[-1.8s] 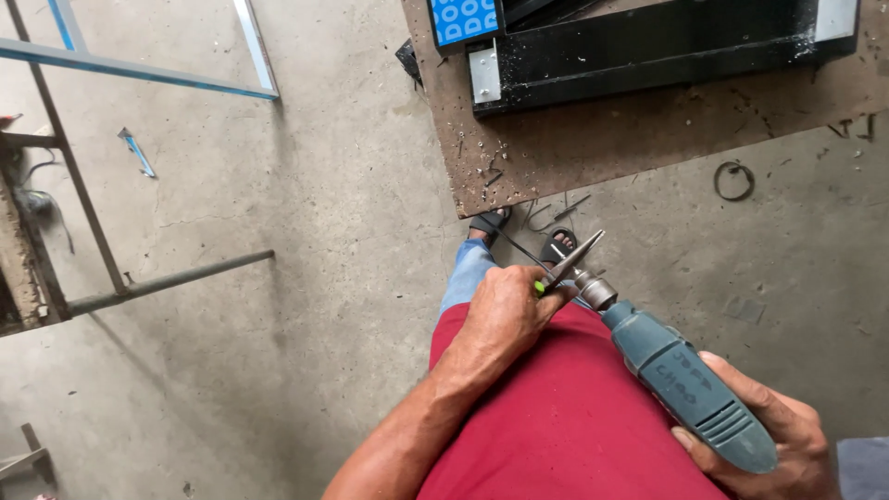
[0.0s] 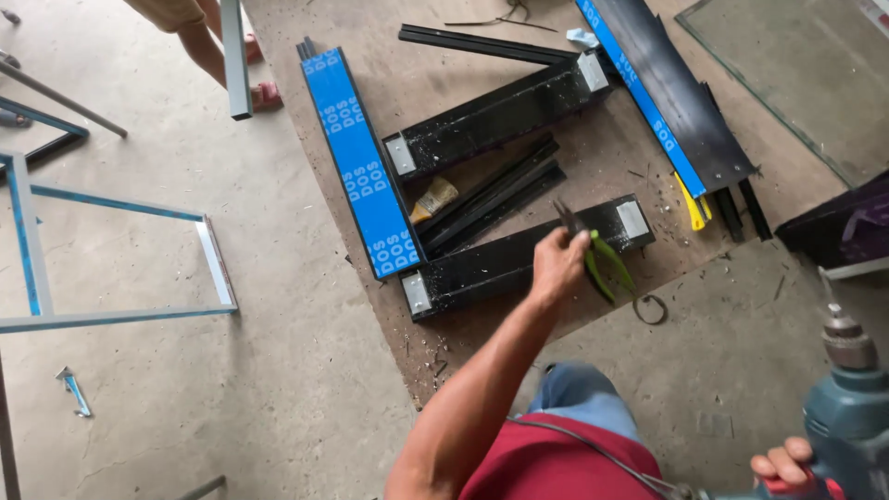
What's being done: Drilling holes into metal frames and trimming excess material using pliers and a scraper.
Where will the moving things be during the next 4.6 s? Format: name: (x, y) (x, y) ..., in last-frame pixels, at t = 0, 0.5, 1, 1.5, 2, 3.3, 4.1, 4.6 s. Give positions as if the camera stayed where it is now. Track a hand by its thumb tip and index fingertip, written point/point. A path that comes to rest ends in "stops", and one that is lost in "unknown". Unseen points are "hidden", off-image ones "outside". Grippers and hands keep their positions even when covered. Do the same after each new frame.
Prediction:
teal corded electric drill: (850, 417) (781, 341) (702, 265) (625, 224) (578, 189) (382, 77) (407, 82) (407, 82)
green-handled pliers: (590, 247) (612, 176) (625, 166) stops
short black metal profile with silver brackets: (497, 115) (497, 115) (497, 115) (497, 115) (497, 115) (497, 115) (497, 115) (438, 22)
left hand: (590, 235)/(585, 233) (604, 166)/(602, 172) (607, 180)/(602, 204) (440, 432)/(436, 432) (252, 310)/(248, 305) (366, 124)/(328, 106) (384, 173)/(337, 172) (321, 198)/(314, 205)
right hand: outside/(821, 444) (845, 355)/(766, 332) (758, 249)/(695, 253) (663, 251)/(604, 254) (595, 227)/(543, 206) (383, 39)/(377, 59) (505, 163)/(477, 119) (497, 52)/(472, 3)

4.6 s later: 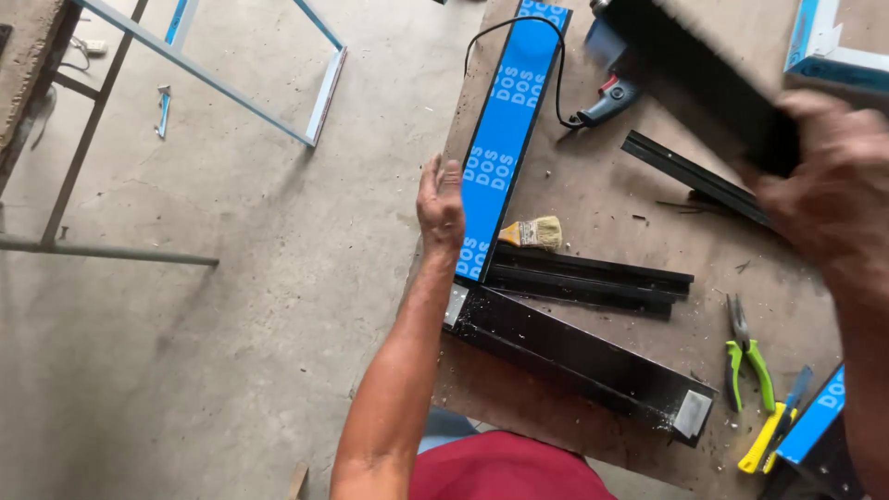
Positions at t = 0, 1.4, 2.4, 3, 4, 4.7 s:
long black metal profile with blue film: (506, 142) (506, 142) (420, 208) (380, 295) (226, 280) (397, 205)
short black metal profile with silver brackets: (722, 94) (676, 204) stops
short black metal profile with silver brackets: (576, 361) (576, 361) (576, 367) (580, 371) (583, 477) (549, 361)
left hand: (452, 164)/(440, 155) (464, 319)/(439, 293) (374, 278)/(386, 267) (284, 382)/(354, 376) (263, 469)/(313, 394) (373, 400)/(388, 342)
right hand: (747, 170)/(779, 103) (680, 193)/(674, 168) (506, 334)/(521, 296) (503, 306)/(502, 289) outside/(532, 422) (536, 388)/(574, 352)

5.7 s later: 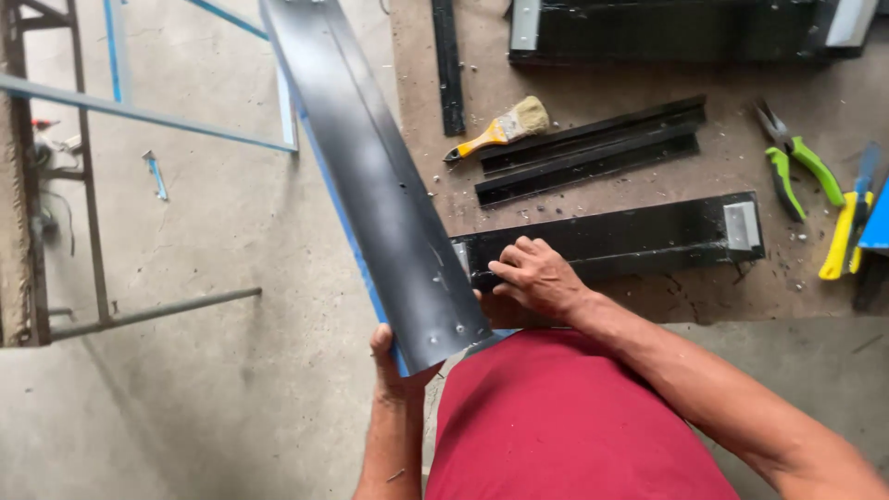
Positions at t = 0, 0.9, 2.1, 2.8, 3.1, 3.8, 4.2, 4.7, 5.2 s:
long black metal profile with blue film: (372, 181) (404, 160) (410, 243) (449, 283) stops
yellow utility knife: (847, 222) (847, 222) hidden (493, 122) (486, 116) (491, 120) (490, 119) (487, 144) (485, 138)
left hand: (384, 310)/(433, 276) (419, 274)/(450, 257) (384, 292)/(436, 291) (410, 299)/(442, 296) (412, 304)/(446, 304) (410, 309)/(448, 310) (414, 310)/(448, 315) stops
right hand: (493, 284)/(497, 268) (478, 208)/(459, 168) (710, 171)/(700, 147) (501, 113)/(508, 132) (493, 115)/(501, 134) (494, 118)/(503, 126) (495, 117)/(504, 129) (492, 142)/(506, 159) (484, 138)/(498, 157)

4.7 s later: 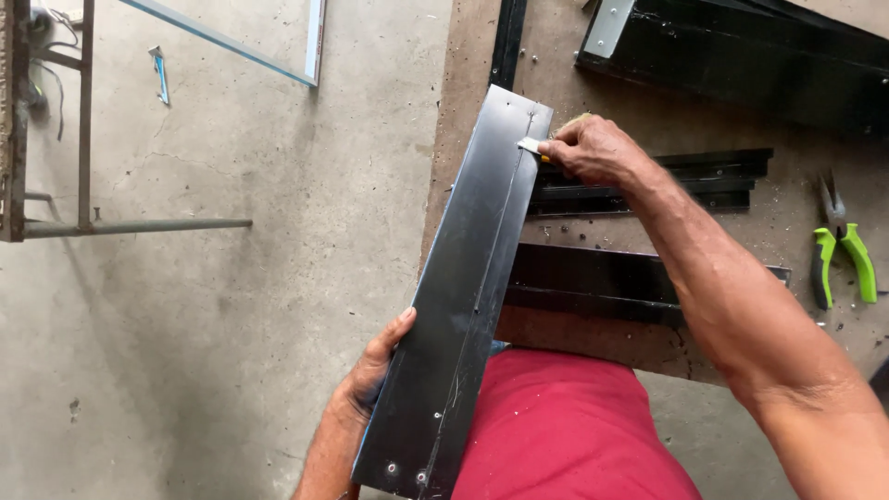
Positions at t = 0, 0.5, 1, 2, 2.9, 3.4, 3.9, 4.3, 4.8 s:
yellow utility knife: (538, 149) (538, 143) (534, 149) (689, 152) stops
left hand: (420, 307)/(451, 317) (424, 308)/(455, 317) (425, 312)/(455, 320) (421, 315)/(458, 326) (415, 320)/(457, 331) (420, 318)/(456, 325) (419, 324)/(461, 331) stops
right hand: (541, 145)/(550, 167) (533, 139)/(542, 162) (535, 147)/(535, 166) (538, 140)/(557, 99) (492, 204)/(514, 155) (491, 205)/(513, 152) (498, 141)/(521, 101) (473, 322)/(482, 259) (471, 275)/(496, 219)

